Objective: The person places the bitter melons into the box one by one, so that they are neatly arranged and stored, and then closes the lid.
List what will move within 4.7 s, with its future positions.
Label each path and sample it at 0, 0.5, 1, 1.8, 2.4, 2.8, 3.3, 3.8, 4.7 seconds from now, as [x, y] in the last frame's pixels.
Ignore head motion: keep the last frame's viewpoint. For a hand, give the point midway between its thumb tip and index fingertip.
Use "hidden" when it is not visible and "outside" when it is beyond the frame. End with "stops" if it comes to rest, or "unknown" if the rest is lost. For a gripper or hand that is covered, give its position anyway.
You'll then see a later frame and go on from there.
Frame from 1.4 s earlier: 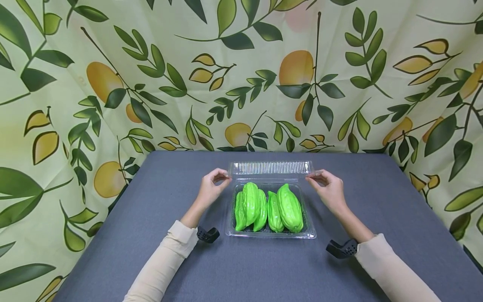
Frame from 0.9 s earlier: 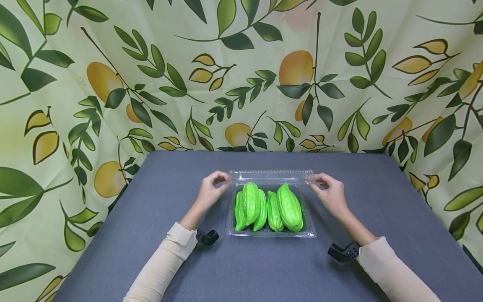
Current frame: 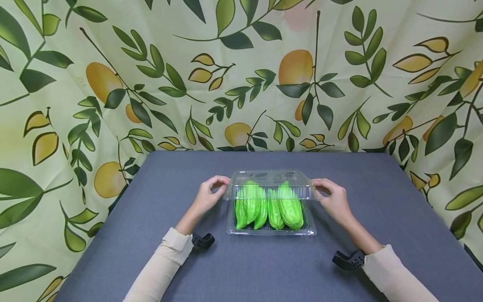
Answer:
clear plastic clamshell box: [270, 203] [271, 202] [271, 201] [271, 196] [271, 195] [272, 196] [271, 193] [271, 190] hidden
left hand: [229, 186] [230, 185] [233, 192] [236, 189] [235, 198] [235, 201] [236, 211] [238, 216] unknown
right hand: [314, 188] [317, 186] [315, 192] [311, 194] [313, 201] [315, 205] [312, 214] [309, 216] unknown

